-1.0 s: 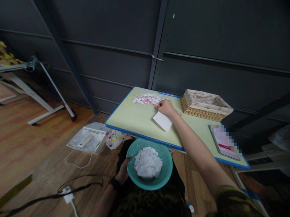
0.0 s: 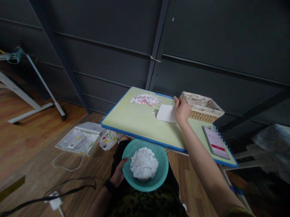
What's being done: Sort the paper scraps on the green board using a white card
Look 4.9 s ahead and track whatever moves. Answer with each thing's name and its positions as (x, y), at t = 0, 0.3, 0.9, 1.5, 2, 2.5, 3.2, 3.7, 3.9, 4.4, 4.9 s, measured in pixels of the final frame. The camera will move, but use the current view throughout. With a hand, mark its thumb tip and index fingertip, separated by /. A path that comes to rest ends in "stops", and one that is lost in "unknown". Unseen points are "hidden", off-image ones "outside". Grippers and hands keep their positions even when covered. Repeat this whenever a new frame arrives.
white card: (166, 113) (163, 123) (161, 108) (161, 109) (152, 110) (151, 119) (149, 119) (168, 98) (169, 97) (153, 103) (158, 97)
teal plastic colander with white paper scraps: (145, 165) (145, 165) (145, 164) (143, 165) (139, 161) (135, 156) stops
left hand: (129, 159)/(134, 157) (131, 159)/(134, 156) (129, 159)/(132, 158) (128, 160)/(131, 155) (120, 158)/(125, 153) (115, 159)/(120, 153) (113, 155)/(116, 154) (113, 155)/(116, 154) (113, 154)/(117, 153) (114, 156)/(118, 154) (117, 162)/(121, 152)
right hand: (176, 98)/(178, 102) (167, 121)/(167, 116) (161, 101)/(163, 100) (163, 106)/(165, 105) (153, 108)/(153, 105) (152, 111)/(149, 110) (153, 113)/(152, 108) (173, 99)/(173, 99) (176, 98)/(176, 97) (158, 105)/(158, 99) (162, 99)/(163, 101)

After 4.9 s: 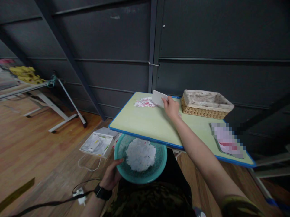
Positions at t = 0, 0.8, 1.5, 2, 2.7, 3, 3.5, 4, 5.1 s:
white card: (159, 99) (156, 100) (156, 102) (157, 101) (158, 105) (159, 103) (158, 105) stops
teal plastic colander with white paper scraps: (140, 157) (144, 161) stops

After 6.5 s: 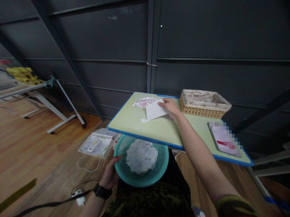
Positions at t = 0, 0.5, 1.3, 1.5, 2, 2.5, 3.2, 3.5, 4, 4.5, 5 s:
white card: (156, 110) (149, 115) (160, 98) (158, 103) (156, 106) (156, 107) (158, 109) (158, 108) (156, 105) (155, 106) (158, 104)
left hand: (123, 157)/(127, 154) (121, 155)/(122, 148) (121, 156)/(125, 151) (121, 155)/(125, 150) (121, 155)/(125, 151) stops
right hand: (158, 104)/(160, 106) (152, 114)/(155, 113) (165, 97)/(165, 100) (163, 99)/(164, 102) (161, 101)/(162, 104) (160, 102)/(162, 104) (161, 103)/(162, 104) (161, 102)/(162, 104) (159, 101)/(161, 104) (159, 101)/(162, 104) (162, 100)/(165, 103)

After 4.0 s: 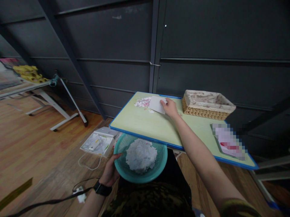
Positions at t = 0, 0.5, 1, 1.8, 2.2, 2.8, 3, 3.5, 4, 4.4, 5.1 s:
white card: (158, 105) (157, 106) (161, 104) (157, 109) (157, 107) (151, 112) (149, 119) (147, 126) (153, 104) (151, 113) (147, 125)
right hand: (161, 101)/(163, 104) (162, 101)/(164, 104) (164, 100)/(167, 103) (161, 103)/(161, 104) (161, 102)/(162, 104) (155, 110)/(159, 111) (153, 118)/(155, 117) (153, 126)/(153, 124) (162, 105)/(160, 101) (159, 110)/(158, 108) (153, 121)/(149, 117)

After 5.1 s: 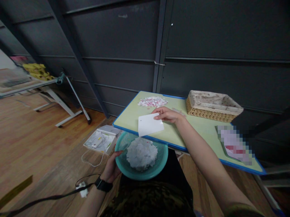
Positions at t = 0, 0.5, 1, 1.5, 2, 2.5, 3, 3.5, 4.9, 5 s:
white card: (150, 124) (161, 126) (164, 125) (166, 125) (166, 125) (166, 126) (167, 126) (165, 118) (151, 125) (150, 128)
right hand: (156, 121)/(152, 116) (154, 113)/(155, 112) (158, 111)/(157, 111) (157, 110)/(159, 113) (158, 111)/(157, 112) (156, 110)/(159, 113) (157, 112)/(157, 112) (167, 97)/(166, 105) (148, 118)/(153, 120) (145, 121)/(150, 122)

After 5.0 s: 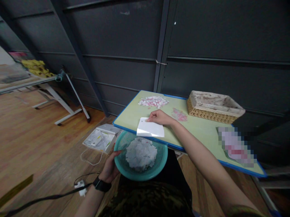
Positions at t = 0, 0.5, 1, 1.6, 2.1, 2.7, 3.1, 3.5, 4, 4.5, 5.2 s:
white card: (150, 128) (167, 103) (166, 105) (165, 105) (165, 104) (162, 104) (159, 106) (157, 107) (156, 108) (160, 111) (156, 117)
teal plastic colander with white paper scraps: (141, 154) (143, 156) (147, 162) (149, 165) stops
left hand: (123, 152)/(127, 147) (125, 154)/(130, 150) (131, 159)/(136, 154) (134, 163)/(140, 157) stops
right hand: (146, 121)/(150, 122) (172, 98)/(172, 97) (170, 101)/(170, 98) (169, 102)/(168, 99) (170, 102)/(168, 98) (166, 103)/(163, 100) (163, 104)/(160, 101) (161, 107)/(157, 104) (160, 106)/(156, 103) (162, 105)/(160, 102) (157, 109)/(155, 107)

